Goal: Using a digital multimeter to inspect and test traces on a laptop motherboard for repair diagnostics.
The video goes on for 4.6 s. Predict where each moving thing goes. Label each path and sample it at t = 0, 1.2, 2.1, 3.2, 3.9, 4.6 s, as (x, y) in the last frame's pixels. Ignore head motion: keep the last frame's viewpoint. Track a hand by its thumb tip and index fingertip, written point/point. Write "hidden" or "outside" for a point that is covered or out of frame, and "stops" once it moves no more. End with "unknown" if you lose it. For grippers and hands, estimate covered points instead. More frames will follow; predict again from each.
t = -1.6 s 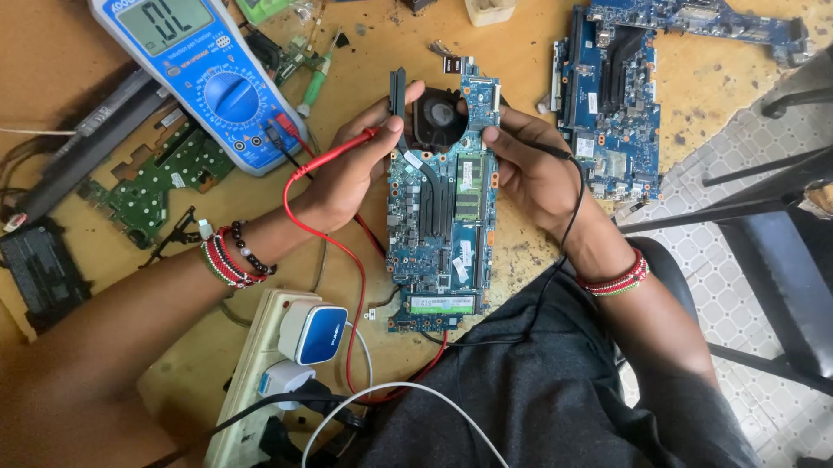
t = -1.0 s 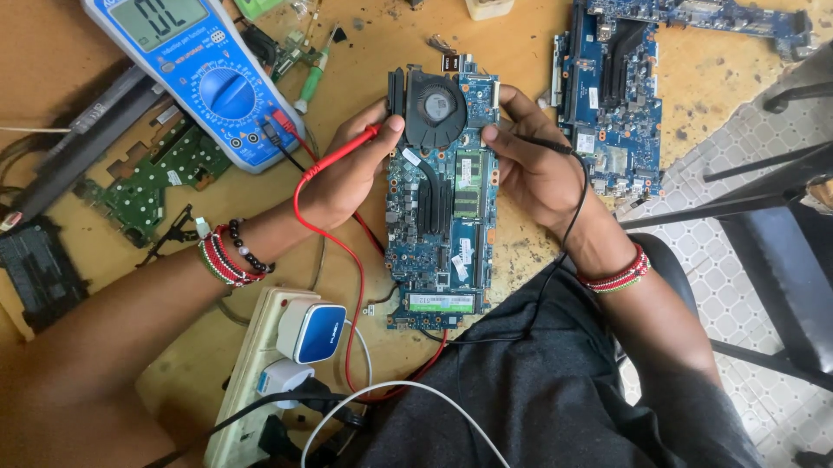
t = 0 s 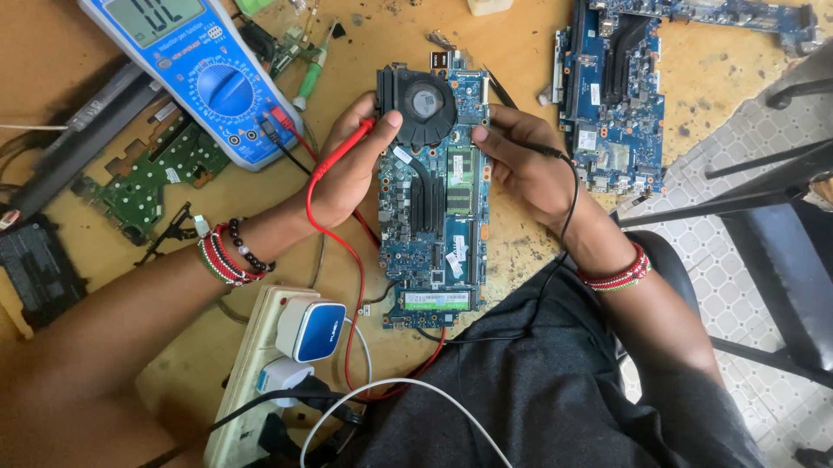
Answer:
black multimeter probe: (534, 147) (528, 135) (532, 115) (531, 120) (533, 121) (542, 117)
left hand: (398, 110)/(415, 91) (403, 119)/(425, 102) (403, 120)/(422, 110) (403, 121)/(424, 104) stops
right hand: (464, 123)/(454, 132) (457, 124)/(453, 113) (467, 112)/(472, 75) (463, 115)/(454, 103) (468, 113)/(455, 102) (472, 107)/(472, 71)

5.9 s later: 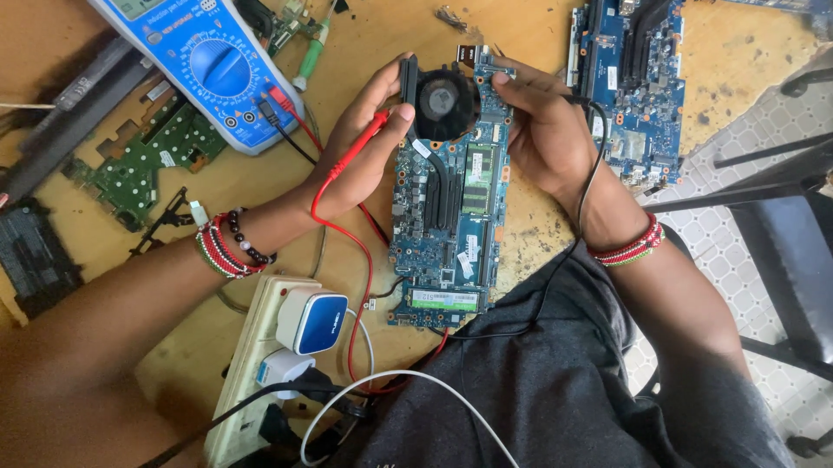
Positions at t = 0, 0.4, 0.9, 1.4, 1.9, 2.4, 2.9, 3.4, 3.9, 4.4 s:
blue laptop motherboard with green RAM label: (448, 203) (449, 203) (444, 202) (449, 201) (448, 201) (448, 201) (447, 201) (438, 196) (440, 178) (436, 180)
black cooling fan: (442, 103) (444, 106) (439, 102) (449, 93) (449, 91) (450, 98) (444, 101) (433, 98) (423, 82) (420, 81)
red multimeter probe: (359, 142) (360, 141) (358, 141) (362, 141) (359, 139) (360, 140) (361, 140) (353, 126) (343, 120) (345, 167)
black multimeter probe: (562, 99) (563, 101) (538, 104) (545, 102) (541, 104) (546, 105) (538, 110) (506, 96) (486, 77) (492, 85)
left hand: (408, 109)/(409, 56) (408, 108)/(410, 53) (405, 106)/(404, 52) (410, 107)/(412, 51) (410, 107)/(413, 56) (411, 107)/(420, 60) (409, 109)/(418, 62) (395, 98)/(385, 55) (376, 106)/(400, 68) (379, 95)/(391, 113)
right hand: (497, 78)/(486, 57) (496, 81)/(481, 61) (470, 113)/(479, 60) (481, 99)/(489, 56) (475, 109)/(488, 56) (480, 99)/(488, 63) (470, 98)/(477, 62) (452, 96)/(470, 43) (445, 75)/(454, 27) (444, 70)/(455, 28)

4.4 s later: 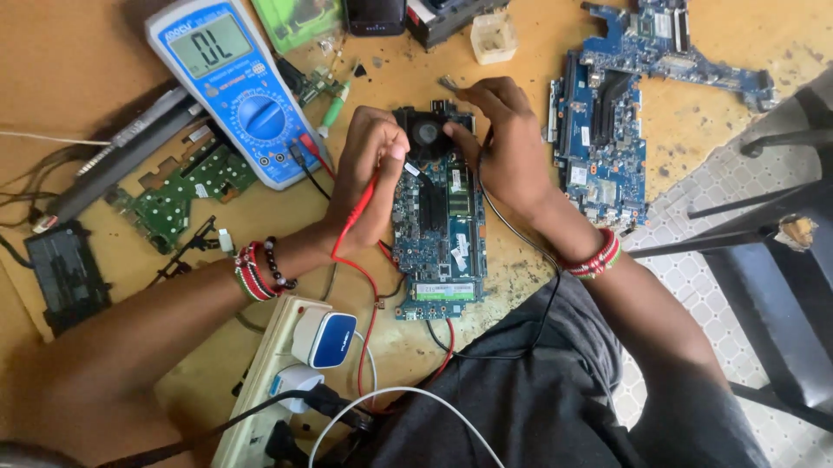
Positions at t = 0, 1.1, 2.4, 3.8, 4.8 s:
red multimeter probe: (364, 199) (381, 187) (381, 179) (394, 180) (390, 183)
black multimeter probe: (488, 138) (521, 229) (494, 214) (491, 216) (505, 232)
left hand: (398, 141)/(404, 157) (406, 180)/(406, 171) (404, 188)/(401, 196) (416, 196)/(412, 196) (412, 194)/(412, 201)
right hand: (448, 125)/(458, 92) (504, 192)/(486, 196) (475, 213)/(476, 199) (479, 222)/(475, 210) (479, 223)/(471, 213)

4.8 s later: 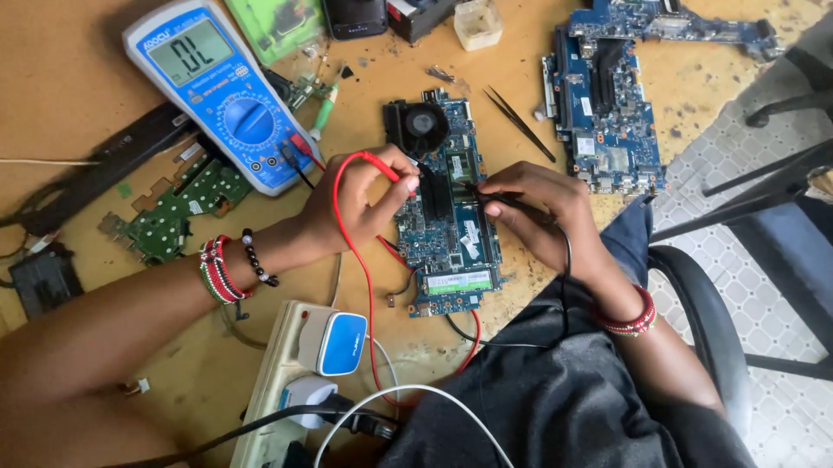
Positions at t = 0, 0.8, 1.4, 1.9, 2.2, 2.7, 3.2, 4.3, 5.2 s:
red multimeter probe: (388, 170) (384, 167) (377, 158) (369, 145) (375, 147) (384, 159) (385, 159) (370, 140) (372, 144)
left hand: (411, 179)/(413, 187) (409, 176)/(405, 187) (402, 161)/(404, 176) (385, 144)/(385, 156) (391, 143)/(386, 155) (396, 162)/(392, 161) (385, 171)/(391, 159) (387, 138)/(391, 150) (391, 143)/(385, 158)
right hand: (486, 199)/(477, 190) (482, 207)/(475, 200) (479, 213)/(463, 205) (479, 211)/(467, 204) (477, 212)/(466, 208) (480, 212)/(467, 205) (488, 199)/(485, 190) stops

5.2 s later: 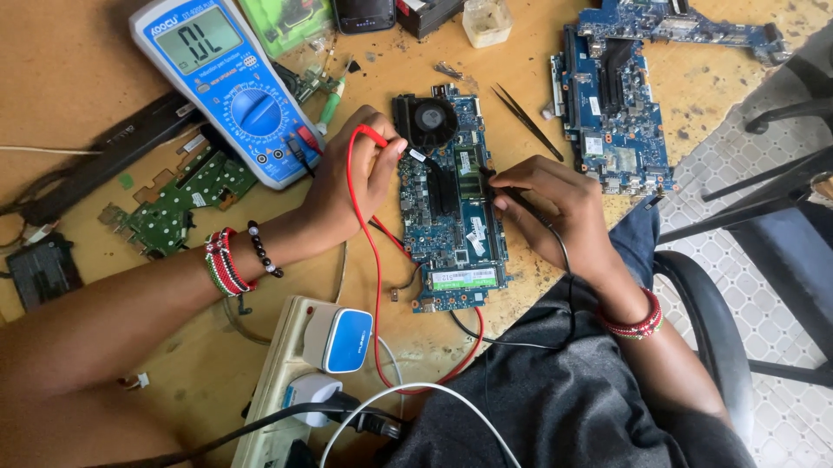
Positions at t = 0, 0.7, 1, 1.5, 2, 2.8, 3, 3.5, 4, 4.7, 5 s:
black multimeter probe: (517, 198) (518, 193) (470, 160) (478, 186) (473, 193) (474, 194) (473, 195) stops
right hand: (495, 195)/(489, 188) (494, 191)/(482, 178) (445, 162)/(436, 150) (443, 191)/(438, 186) (439, 195)/(429, 195) (444, 195)/(433, 198) (441, 199)/(431, 198) (439, 196)/(429, 194) (439, 198)/(429, 196) (436, 202)/(423, 199) (436, 203)/(423, 201)

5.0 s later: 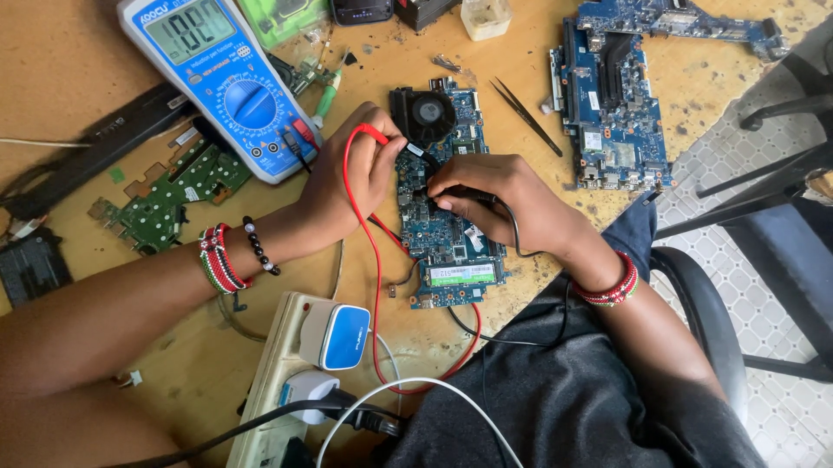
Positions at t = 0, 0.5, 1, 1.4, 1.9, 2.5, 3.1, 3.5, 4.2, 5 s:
black multimeter probe: (465, 192) (466, 193) (464, 200) (468, 201) (471, 214) (461, 219) (459, 212) (467, 213) stops
right hand: (433, 198)/(420, 196) (432, 197)/(420, 196) (429, 201)/(424, 205) (433, 207)/(423, 205) (443, 216)/(431, 211) (437, 229)/(427, 213) (433, 211)/(422, 207) (434, 212)/(423, 208) (445, 210)/(429, 205) (446, 213)/(433, 207)

